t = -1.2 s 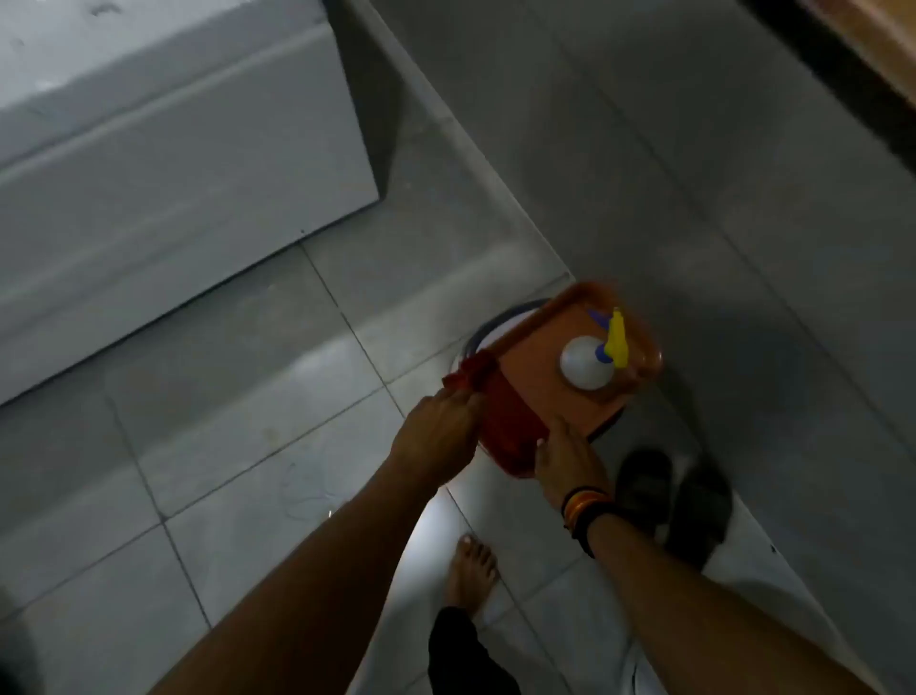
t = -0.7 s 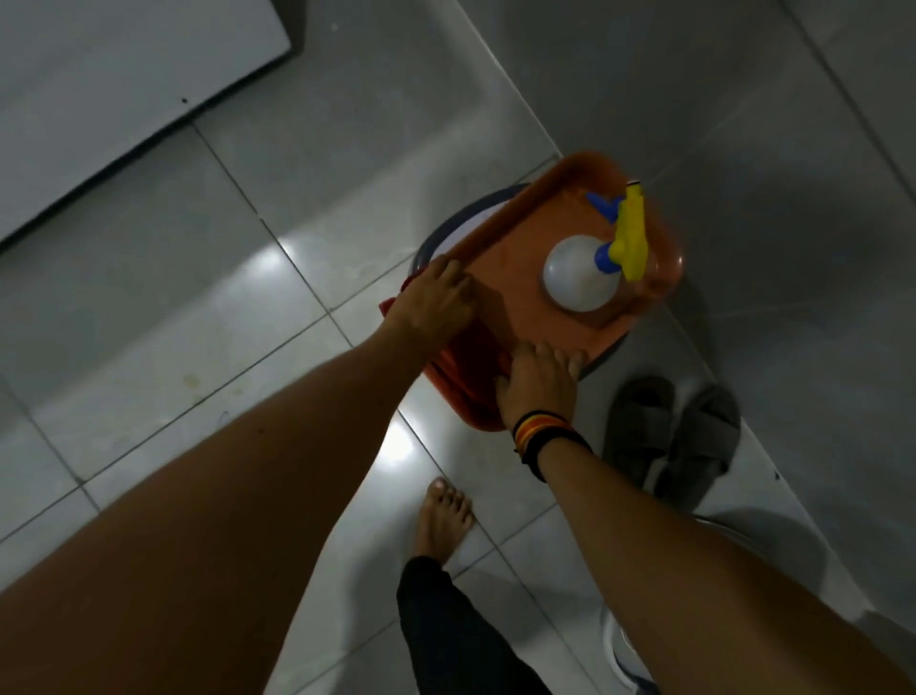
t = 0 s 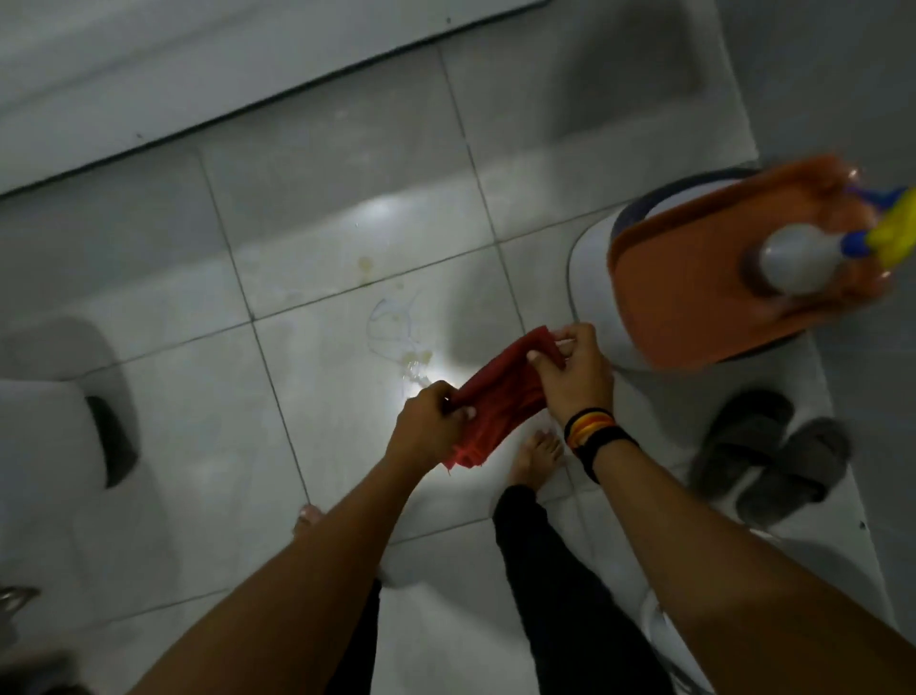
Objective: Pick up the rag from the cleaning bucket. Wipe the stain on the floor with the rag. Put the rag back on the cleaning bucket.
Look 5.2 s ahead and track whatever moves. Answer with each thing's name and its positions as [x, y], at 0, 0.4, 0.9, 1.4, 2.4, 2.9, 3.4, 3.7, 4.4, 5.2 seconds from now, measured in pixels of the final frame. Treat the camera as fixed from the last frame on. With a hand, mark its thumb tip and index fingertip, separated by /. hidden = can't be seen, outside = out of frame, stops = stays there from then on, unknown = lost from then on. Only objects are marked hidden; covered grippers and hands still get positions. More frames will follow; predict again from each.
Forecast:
red rag: [501, 397] [451, 447] [463, 393] [457, 389] [417, 355] [380, 335] [356, 307] [412, 381] [456, 411] [452, 427]
left hand: [472, 413]/[464, 410] [437, 463]/[435, 460] [381, 405]/[333, 365] [369, 372]/[326, 337] [376, 393]/[324, 338] [375, 389]/[323, 338] [376, 390]/[323, 338] [376, 394]/[329, 336] [378, 414]/[347, 376] [409, 419]/[415, 415]
right hand: [533, 353]/[554, 340] [471, 402]/[478, 398] [453, 371]/[484, 359] [450, 373]/[465, 351] [406, 350]/[405, 323] [365, 339]/[356, 313] [335, 311]/[326, 285] [397, 373]/[409, 345] [454, 396]/[467, 371] [472, 412]/[481, 414]

